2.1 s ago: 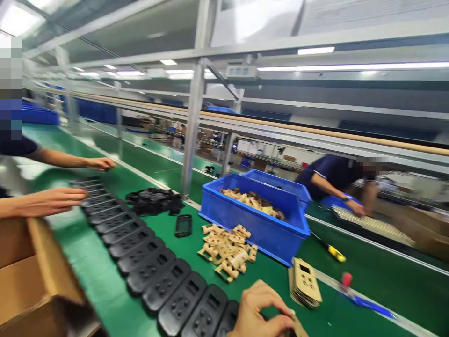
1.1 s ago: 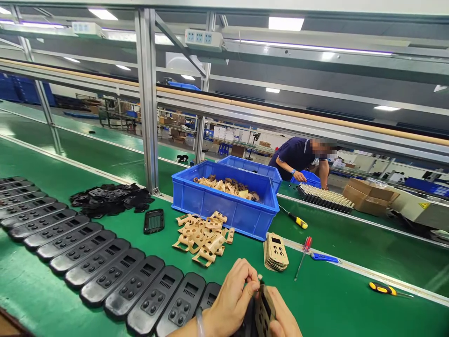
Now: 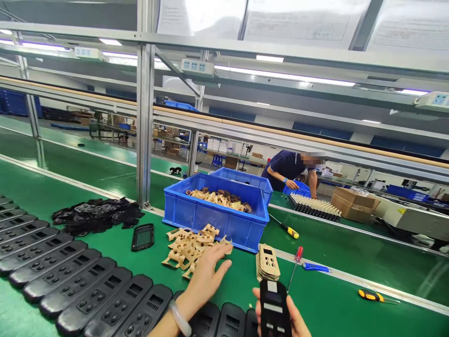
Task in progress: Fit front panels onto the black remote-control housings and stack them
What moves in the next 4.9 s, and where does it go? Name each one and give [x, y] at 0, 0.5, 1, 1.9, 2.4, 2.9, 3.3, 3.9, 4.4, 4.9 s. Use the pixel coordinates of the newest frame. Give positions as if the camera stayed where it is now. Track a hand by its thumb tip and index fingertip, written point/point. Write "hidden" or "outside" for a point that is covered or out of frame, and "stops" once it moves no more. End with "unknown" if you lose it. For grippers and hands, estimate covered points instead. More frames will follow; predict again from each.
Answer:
black front panel: [274, 309] [276, 313] [303, 304] [297, 305] [270, 305] [260, 313] [260, 314] [261, 315] [261, 316] [263, 308]
black remote housing: [251, 325] [251, 325] outside [261, 312] [257, 318] [258, 316] [258, 317] [261, 317] [260, 318] [262, 311]
left hand: [229, 261]/[233, 246] [238, 264]/[237, 279] outside/[269, 298] [261, 324]/[262, 287] [255, 302]/[261, 285] [252, 297]/[259, 283] [252, 295]/[257, 283] [259, 307]/[259, 284] [264, 311]/[259, 283] [269, 322]/[265, 287]
right hand: [284, 294]/[258, 292] [284, 294]/[259, 294] [308, 283]/[287, 276] [313, 287]/[287, 268] [279, 290]/[276, 275] [270, 298]/[266, 281] [267, 299]/[265, 282] [265, 298]/[260, 285] [268, 299]/[265, 285] [270, 296]/[267, 286]

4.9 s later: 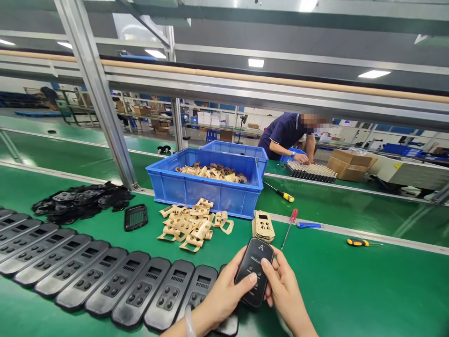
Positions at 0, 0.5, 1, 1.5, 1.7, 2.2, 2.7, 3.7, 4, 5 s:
black front panel: [254, 271] [259, 278] [260, 278] [268, 265] [297, 261] [324, 290] stops
black remote housing: [253, 273] [259, 279] [259, 279] [266, 266] [297, 262] [324, 292] stops
left hand: [261, 282]/[258, 250] [268, 300]/[258, 252] [260, 291]/[258, 259] [267, 301]/[258, 249] [250, 262]/[251, 253] [240, 254]/[241, 245] [237, 255]/[241, 242] [233, 260]/[238, 241] [233, 260]/[238, 241] [237, 250]/[239, 238]
right hand: [263, 258]/[261, 248] [265, 257]/[263, 254] [276, 250]/[265, 256] [259, 267]/[270, 236] [293, 261]/[297, 243] [264, 274]/[255, 271] [252, 262]/[247, 265] [241, 271]/[243, 278] unknown

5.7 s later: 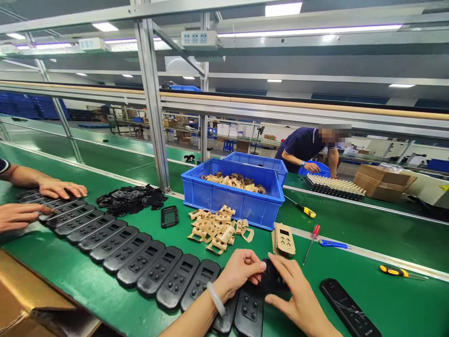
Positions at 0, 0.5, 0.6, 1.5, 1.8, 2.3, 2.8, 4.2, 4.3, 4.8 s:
black front panel: [270, 278] [278, 270] [296, 262] [311, 276] [318, 275] [301, 275] [296, 276] [276, 277] stops
black remote housing: [249, 314] [249, 314] [249, 314] [275, 305] [286, 277] [272, 275] [273, 275] [275, 281] [275, 281] [275, 277]
tan backing paper: hidden [270, 272] [278, 270] [246, 225] stops
left hand: [271, 264]/[259, 269] [274, 265]/[271, 275] [274, 262]/[265, 269] outside/[279, 262] [289, 310]/[271, 238] [272, 276]/[271, 252] [267, 261]/[272, 252] [277, 273]/[276, 256] [277, 273]/[276, 256] [283, 284]/[277, 263]
right hand: [270, 290]/[270, 256] [272, 290]/[274, 257] [293, 273]/[291, 249] [315, 255]/[294, 251] [324, 258]/[299, 249] [314, 263]/[289, 261] [303, 260]/[289, 252] [281, 270]/[281, 255] [280, 269]/[278, 259] [282, 266]/[279, 261]

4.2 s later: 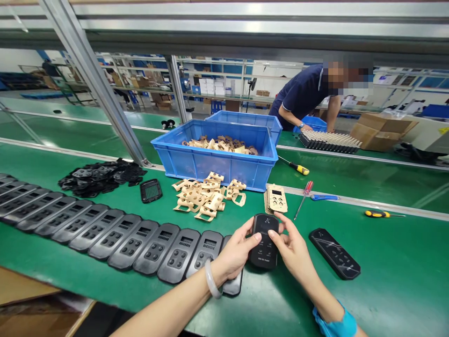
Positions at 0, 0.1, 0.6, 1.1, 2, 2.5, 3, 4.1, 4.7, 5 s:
black front panel: [265, 241] [265, 242] [264, 238] [266, 234] [343, 255] stops
black remote housing: [264, 244] [264, 244] [264, 240] [264, 236] [343, 257] stops
black front panel: hidden hidden hidden hidden [275, 199] [267, 223] [257, 248] [311, 211] [298, 234] [282, 238]
black remote housing: [232, 281] [232, 281] [232, 281] [232, 281] [232, 281] [232, 281] [232, 281] [232, 281] [265, 232] [255, 233]
tan backing paper: hidden hidden hidden hidden [274, 196] hidden hidden [215, 194] hidden hidden
left hand: [266, 236]/[266, 218] [266, 235]/[266, 218] [272, 245]/[267, 224] [275, 270]/[264, 218] [261, 235]/[257, 216] [258, 223]/[250, 226] [261, 250]/[252, 245] [231, 238]/[228, 200] [269, 269]/[252, 199] [258, 226]/[255, 216]
right hand: [270, 230]/[272, 216] [270, 230]/[268, 219] [272, 227]/[269, 221] [268, 231]/[274, 212] [281, 214]/[271, 198] [279, 220]/[275, 205] [263, 258]/[250, 231] [340, 212]/[311, 201] [310, 217]/[278, 213] [296, 221]/[270, 216]

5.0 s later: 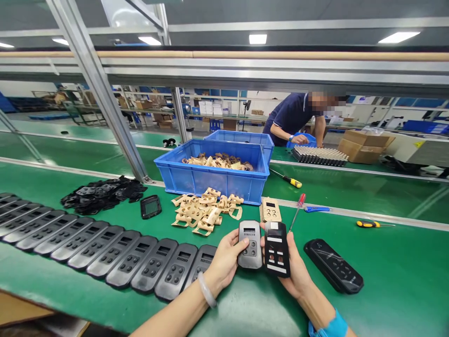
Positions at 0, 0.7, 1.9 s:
black front panel: [276, 249] [287, 242] [256, 254]
black remote housing: [250, 244] [251, 248] [252, 256]
left hand: [253, 238]/[250, 229] [254, 262]/[249, 233] [256, 247]/[253, 235]
right hand: [287, 231]/[265, 228] [281, 237]/[277, 232] [262, 243]/[262, 229]

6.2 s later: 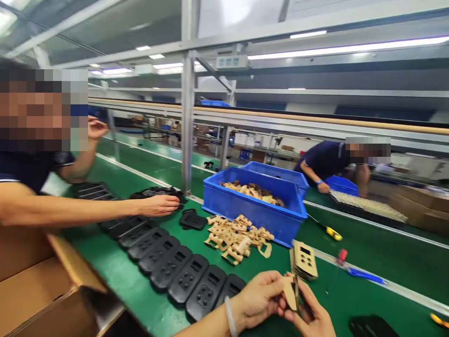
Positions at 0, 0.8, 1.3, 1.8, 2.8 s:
black front panel: [297, 292] [348, 291] [340, 305] [315, 297] [290, 299]
black remote housing: [229, 295] [245, 298] [291, 289] [291, 292] [289, 294]
left hand: [291, 281]/[286, 293] [249, 330]/[249, 290] [295, 293]/[290, 271] [284, 282]/[287, 284] [293, 293]/[291, 280]
right hand: [295, 309]/[293, 282] [381, 295]/[344, 273] [377, 302]/[330, 267] [315, 281]/[309, 271] [298, 290]/[298, 274]

